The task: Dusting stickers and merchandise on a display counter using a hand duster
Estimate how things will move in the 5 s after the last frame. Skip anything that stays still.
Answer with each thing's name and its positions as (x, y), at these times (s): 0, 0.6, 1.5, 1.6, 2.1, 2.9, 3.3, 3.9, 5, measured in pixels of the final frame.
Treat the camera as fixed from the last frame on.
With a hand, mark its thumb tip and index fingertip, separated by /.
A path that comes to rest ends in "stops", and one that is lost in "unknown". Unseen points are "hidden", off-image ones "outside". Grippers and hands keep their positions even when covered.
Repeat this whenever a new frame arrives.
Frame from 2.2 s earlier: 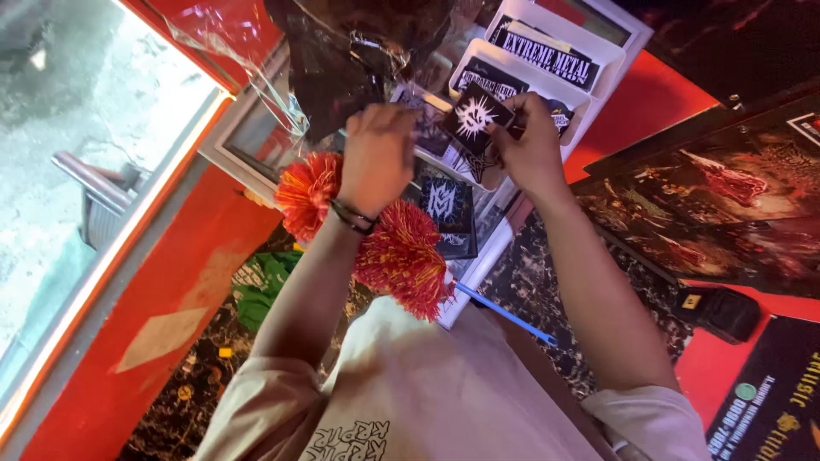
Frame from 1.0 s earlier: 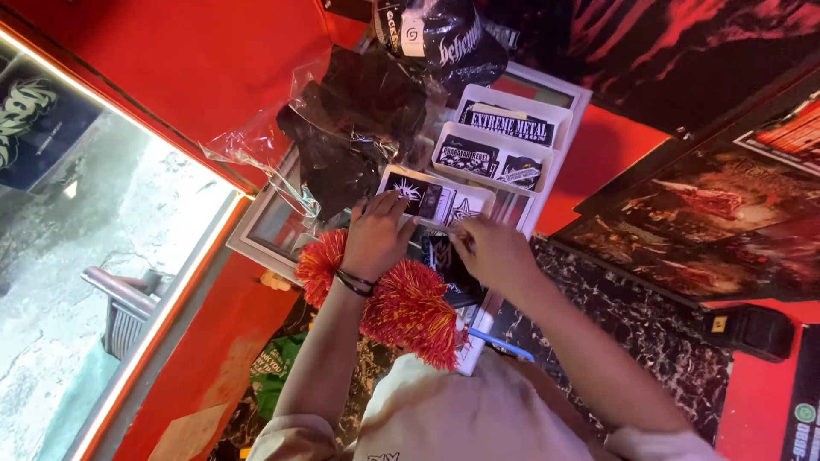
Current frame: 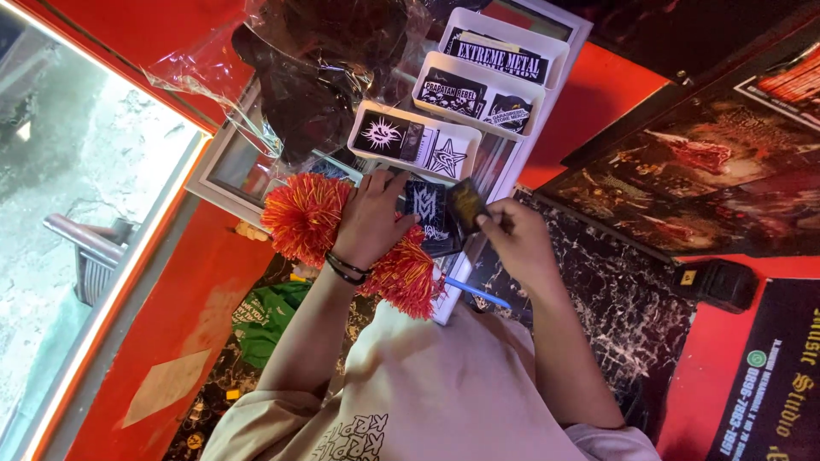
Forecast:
red and yellow duster with blue handle: (356, 243) (356, 243) (412, 228) (508, 152) (419, 208) (525, 139) (525, 141) (452, 195) (351, 250)
black sticker with gold logo: (466, 205) (443, 173) (351, 174) (359, 146) (371, 147) (388, 149) (382, 172) (369, 160) (401, 158)
left hand: (417, 219)/(407, 177) (424, 176)/(425, 178) (334, 195)/(335, 165) (340, 166)/(352, 132) (365, 158)/(376, 140) (362, 150)/(382, 131) (360, 153)/(384, 158) (349, 140)/(372, 154) (374, 145)/(374, 159)
right hand: (481, 220)/(486, 222) (504, 162)/(489, 179) (480, 267)/(471, 235) (503, 247)/(497, 232) (474, 263)/(470, 217) (505, 238)/(524, 199) (514, 213)/(531, 179) (491, 242)/(483, 219) (419, 158)/(419, 157)

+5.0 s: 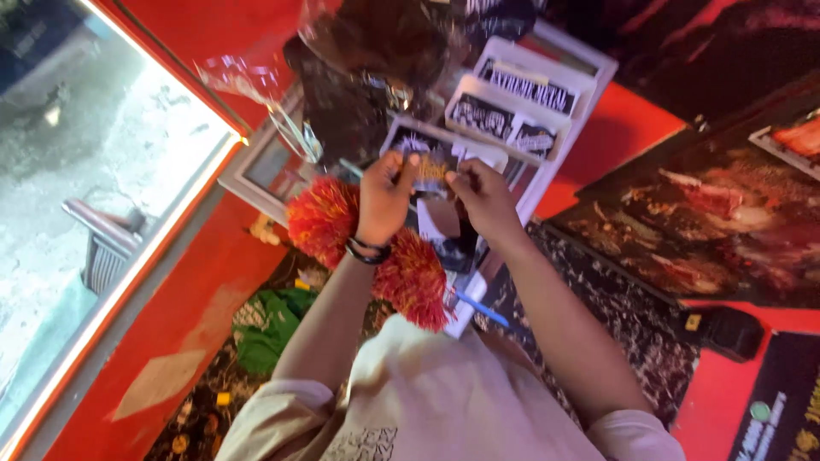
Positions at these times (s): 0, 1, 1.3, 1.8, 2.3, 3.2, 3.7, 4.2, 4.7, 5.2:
red and yellow duster with blue handle: (372, 254) (372, 254) (372, 254) (372, 254) (372, 254) (372, 254) (365, 250) (525, 179) (506, 171) (486, 167)
black sticker with gold logo: (432, 172) (412, 149) (412, 149) (412, 149) (412, 149) (412, 149) (412, 149) hidden hidden hidden
square black sticker with white monogram: (438, 215) (431, 220) (436, 217) (440, 215) (432, 205) (463, 199) (438, 191) (386, 170) (428, 169) (421, 163)
left hand: (407, 157)/(405, 171) (429, 204)/(421, 195) (431, 222)/(426, 193) (432, 233)/(429, 202) (424, 209)/(424, 201) (424, 201)/(431, 167) (421, 183)/(432, 180) (366, 164)/(376, 141) (406, 164)/(417, 133) (405, 160)/(415, 132)
right hand: (450, 173)/(449, 173) (440, 242)/(457, 223) (434, 243)/(459, 220) (441, 243)/(459, 213) (459, 230)/(476, 211) (480, 208)/(488, 199) (416, 304)/(422, 267) (512, 247)/(549, 213) (513, 262)/(521, 223) (501, 266)/(506, 226)

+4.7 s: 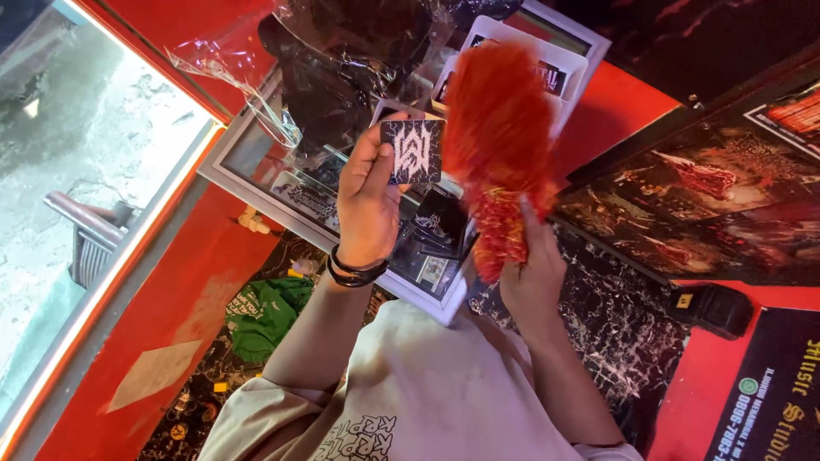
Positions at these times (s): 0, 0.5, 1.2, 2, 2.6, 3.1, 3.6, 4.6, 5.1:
red and yellow duster with blue handle: (497, 154) (476, 150) (370, 245) (499, 174) (523, 163) (567, 168) (510, 166) (329, 213) (328, 215)
square black sticker with white monogram: (411, 151) (404, 145) (373, 152) (397, 155) (411, 136) (401, 128) stops
black sticker with white jagged logo: (438, 220) (438, 220) (438, 220) (438, 220) (438, 220) (438, 220) (438, 220) (437, 210) (466, 197)
left hand: (390, 146)/(401, 113) (389, 142)/(400, 112) (369, 162)/(394, 159) (376, 135)/(380, 154) (431, 157)/(417, 146) (436, 193)/(427, 178) (449, 230)/(438, 182) (364, 241)/(343, 224) (349, 236)/(316, 218)
right hand: (503, 249)/(512, 209) (492, 253)/(497, 211) (474, 305)/(440, 273) (509, 253)/(521, 226) (520, 240)/(534, 211) (558, 229)/(573, 209) (516, 236)/(529, 202) (440, 232)/(459, 194) (478, 199)/(483, 199)

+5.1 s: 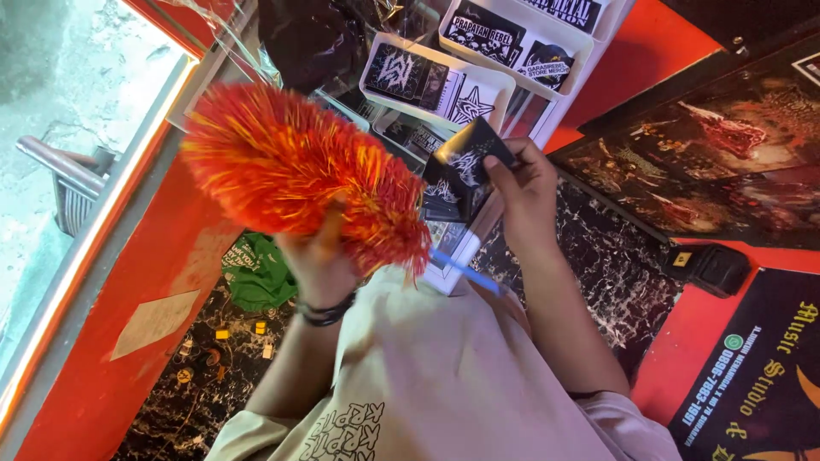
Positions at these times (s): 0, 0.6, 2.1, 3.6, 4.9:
red and yellow duster with blue handle: (314, 177) (273, 89) (377, 116) (356, 116) (223, 151)
black sticker with white jagged logo: (471, 159) (477, 142) (491, 90) (490, 119) (398, 70)
left hand: (338, 202)/(300, 182) (314, 147)/(281, 118) (325, 197)/(340, 136) (357, 198)/(340, 152) (249, 185)/(227, 173)
right hand: (485, 160)/(491, 160) (492, 151)/(495, 151) (476, 138)/(476, 130) (503, 112)/(502, 128) (418, 78)/(430, 72)

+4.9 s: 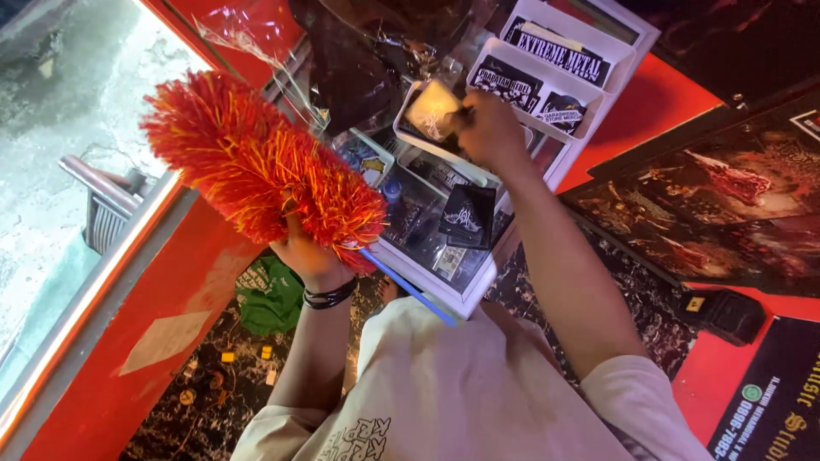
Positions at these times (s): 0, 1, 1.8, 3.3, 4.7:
red and yellow duster with blue handle: (272, 173) (314, 182) (319, 182) (301, 182) (553, 103)
black sticker with white lettering: (466, 215) (466, 215) (462, 211) (456, 137) (452, 160)
left hand: (293, 204)/(273, 192) (340, 202)/(291, 198) (450, 163)/(445, 126) (440, 145)/(456, 127) (457, 171)/(470, 141)
right hand: (447, 117)/(458, 112) (457, 131)/(453, 113) (467, 228)/(484, 195) (367, 240)/(376, 199) (506, 219)/(544, 179)

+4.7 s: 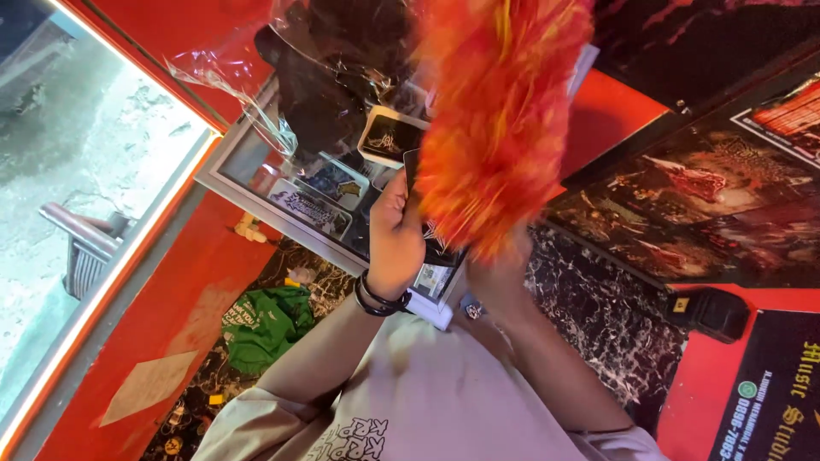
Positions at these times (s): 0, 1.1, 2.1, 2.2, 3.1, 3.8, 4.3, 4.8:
red and yellow duster with blue handle: (493, 115) (427, 177) (465, 149) (528, 130) (465, 176) (480, 155) (429, 188) (326, 238)
black sticker with white lettering: (413, 173) hidden (402, 138) (435, 148) (385, 130) (404, 131) (383, 129) (356, 126)
left hand: (416, 182)/(426, 154) (372, 159)/(384, 138) (391, 140)/(400, 117) (400, 147)/(416, 144) (391, 150)/(392, 136) (386, 154)/(391, 140) (365, 167)/(360, 145) (340, 167)/(338, 156)
right hand: (469, 225)/(500, 185) (491, 260)/(489, 219) (497, 250)/(508, 221) (521, 243)/(536, 213) (493, 267)/(501, 240) (499, 256)/(504, 213) (484, 267)/(494, 233) (406, 286)/(376, 248)

